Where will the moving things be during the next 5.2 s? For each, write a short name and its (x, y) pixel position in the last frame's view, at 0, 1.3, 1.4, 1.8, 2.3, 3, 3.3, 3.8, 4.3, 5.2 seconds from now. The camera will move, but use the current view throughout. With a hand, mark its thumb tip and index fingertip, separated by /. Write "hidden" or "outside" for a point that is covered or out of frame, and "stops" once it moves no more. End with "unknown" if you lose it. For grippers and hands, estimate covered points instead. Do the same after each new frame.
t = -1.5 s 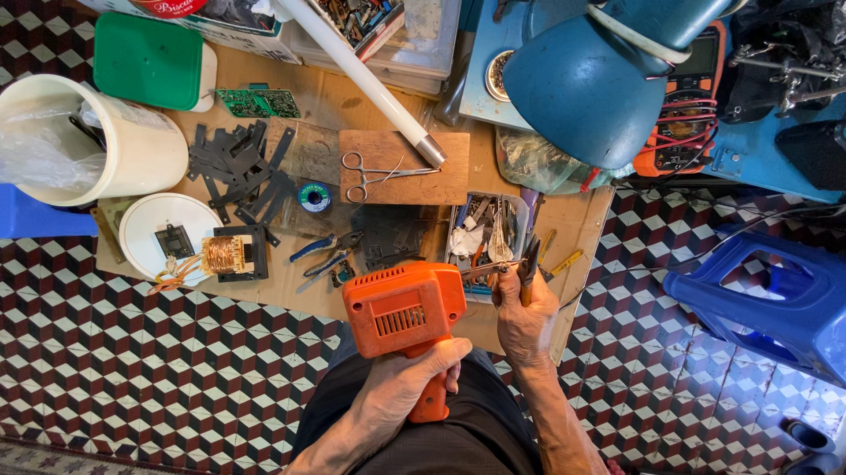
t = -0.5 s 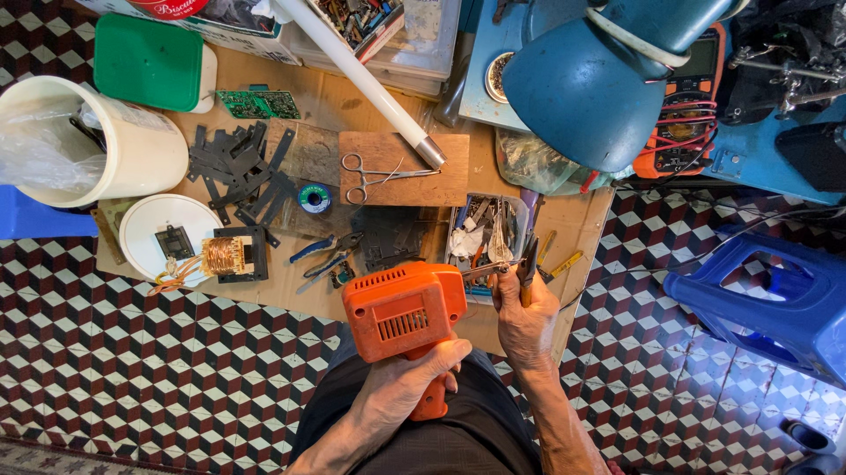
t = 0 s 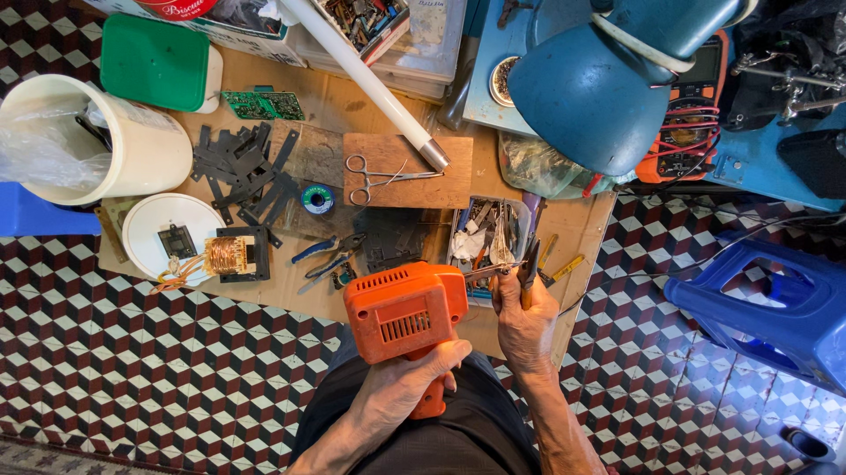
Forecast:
orange soldering gun: (408, 319) (389, 337) (389, 338) (391, 346) (387, 339) (564, 314) (587, 293) (524, 290) (515, 283) (469, 286)
orange-handled pliers: (529, 272) (521, 264) (521, 266) (512, 272) (508, 258) (493, 267) (486, 271) stops
short thin piece of wire: (397, 174) (397, 174) (397, 174) (397, 174) (397, 174) (397, 174) (397, 174) (397, 174) (397, 174) (415, 186)
left hand: (456, 352)/(455, 353) (439, 349)/(429, 318) (437, 355)/(426, 318) (420, 353)/(419, 314) (436, 343)/(429, 326) (530, 345)/(518, 281) (514, 410)/(514, 329) (344, 280)/(342, 233) (367, 270)/(368, 233) (391, 182)/(389, 175)
right hand: (505, 272)/(498, 291) (499, 271)/(478, 267) (498, 273)/(479, 268) (488, 280)/(477, 257) (491, 270)/(486, 260) (512, 327)/(519, 291) (564, 291)/(536, 269) (541, 284)/(514, 264) (532, 275)/(506, 255) (477, 278)/(454, 265)

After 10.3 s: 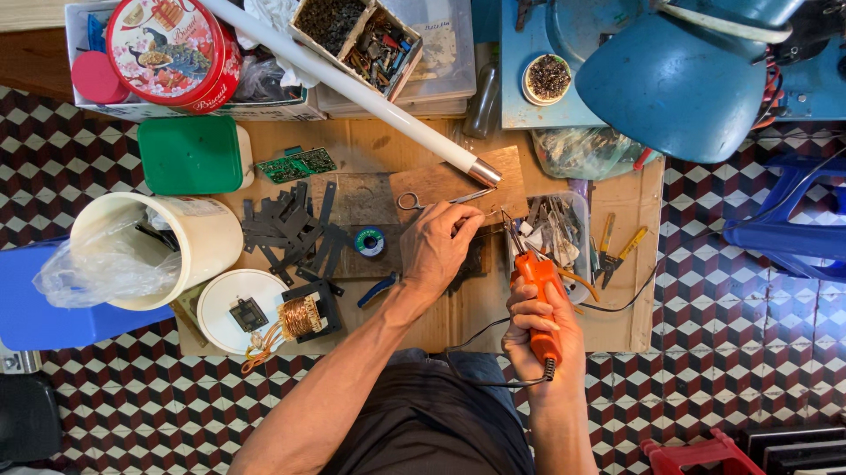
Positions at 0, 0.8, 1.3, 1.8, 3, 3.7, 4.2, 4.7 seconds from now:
orange soldering gun: (541, 290) (537, 289) (540, 289) (538, 290) (536, 289) (547, 291) (627, 182) (613, 174)
right hand: (553, 280)/(522, 275) (547, 281)/(517, 273) (547, 282)/(520, 277) (544, 284)/(514, 272) (544, 283)/(513, 273) (554, 287)/(525, 279) (588, 179)/(583, 166) (565, 169)/(570, 165)

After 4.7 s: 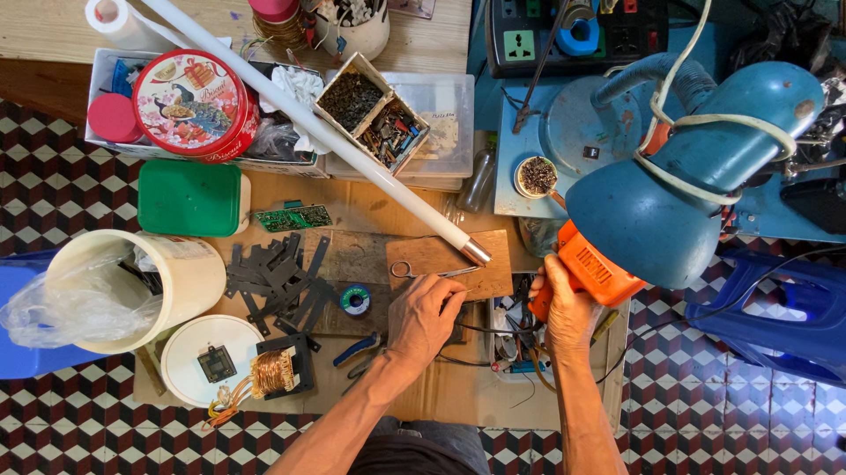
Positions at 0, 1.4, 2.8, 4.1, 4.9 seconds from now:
orange soldering gun: (592, 268) (578, 293) (584, 280) (600, 287) (601, 287)
right hand: (549, 258)/(554, 253) (540, 296)/(550, 284) (538, 276)/(551, 269) (546, 283)/(564, 276) (553, 283)/(556, 275)

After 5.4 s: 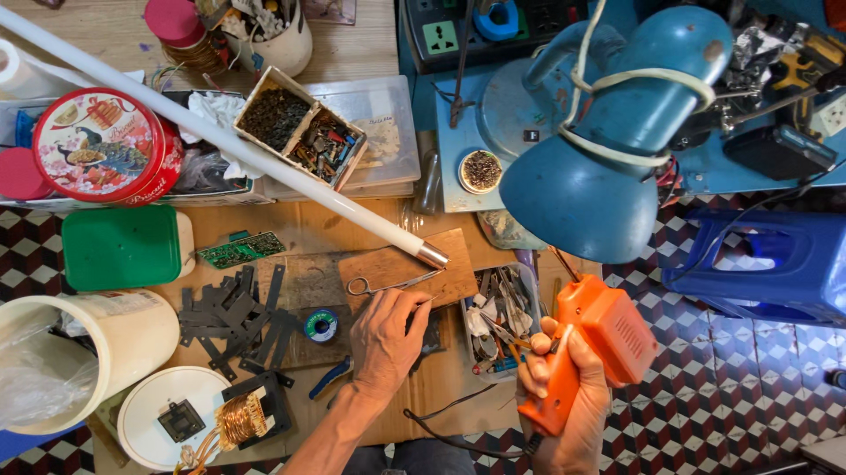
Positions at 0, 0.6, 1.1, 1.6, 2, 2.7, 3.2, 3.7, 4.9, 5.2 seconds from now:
orange soldering gun: (595, 340) (569, 346) (557, 376) (551, 413) (569, 431) (549, 272) (538, 267) stops
metal ring-handled forceps: (393, 286) (393, 286) (393, 286) (407, 290) (412, 317) (432, 195) (442, 197) stops
left hand: (426, 305)/(421, 302) (427, 306)/(422, 302) (416, 347)/(414, 326) (412, 299)/(405, 290) (420, 318)/(413, 312) (432, 203)/(441, 185) (443, 202)/(450, 199) (442, 201)/(448, 187) stops
right hand: (580, 338)/(551, 322) (593, 337)/(552, 324) (560, 368)/(529, 357) (544, 412)/(513, 398) (530, 430)/(514, 406) (503, 269)/(509, 267) (499, 262)/(501, 263) (499, 261)/(499, 265) (498, 259)/(499, 260) (499, 259)/(501, 257)

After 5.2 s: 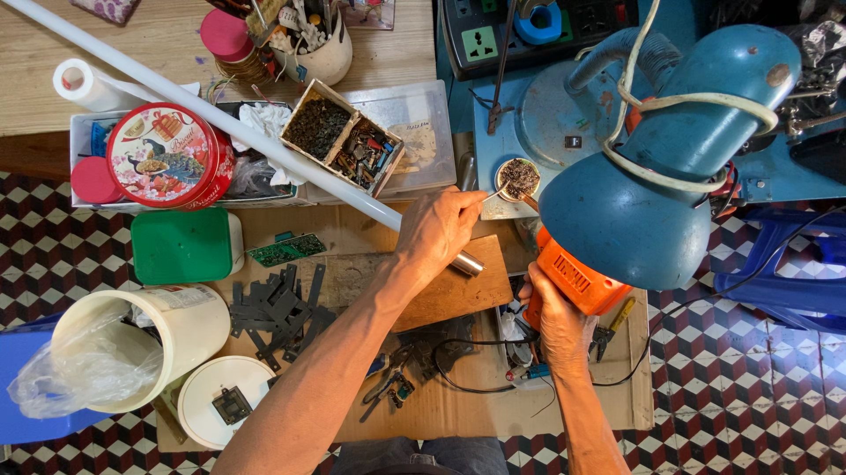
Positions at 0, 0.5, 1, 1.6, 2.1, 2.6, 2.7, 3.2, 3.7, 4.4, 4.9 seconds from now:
orange soldering gun: (576, 277) (576, 277) (577, 276) (598, 299) (596, 300) (598, 300) (600, 301) (602, 300) (605, 301) (603, 301) (614, 338)
metal ring-handled forceps: (480, 201) (480, 200) (479, 202) (479, 236) (479, 242) (480, 240) (480, 239) (481, 237) (480, 238) (484, 244) (498, 242)
left hand: (479, 207)/(484, 194) (476, 206)/(481, 194) (476, 206)/(481, 196) (492, 215)/(494, 210) (493, 221)/(497, 226) (496, 222)/(500, 231) (496, 222)/(500, 229) (497, 221)/(501, 233) (498, 220)/(499, 236) (496, 228)/(501, 225) (496, 252)/(503, 232)
right hand: (535, 269)/(538, 267) (535, 269)/(539, 267) (535, 267)/(538, 264) (549, 287)/(540, 288) (546, 297)/(541, 298) (546, 296)/(541, 297) (548, 296)/(543, 296) (549, 295)/(547, 294) (552, 294)/(542, 292) (549, 296)/(541, 294) (572, 339)/(609, 330)

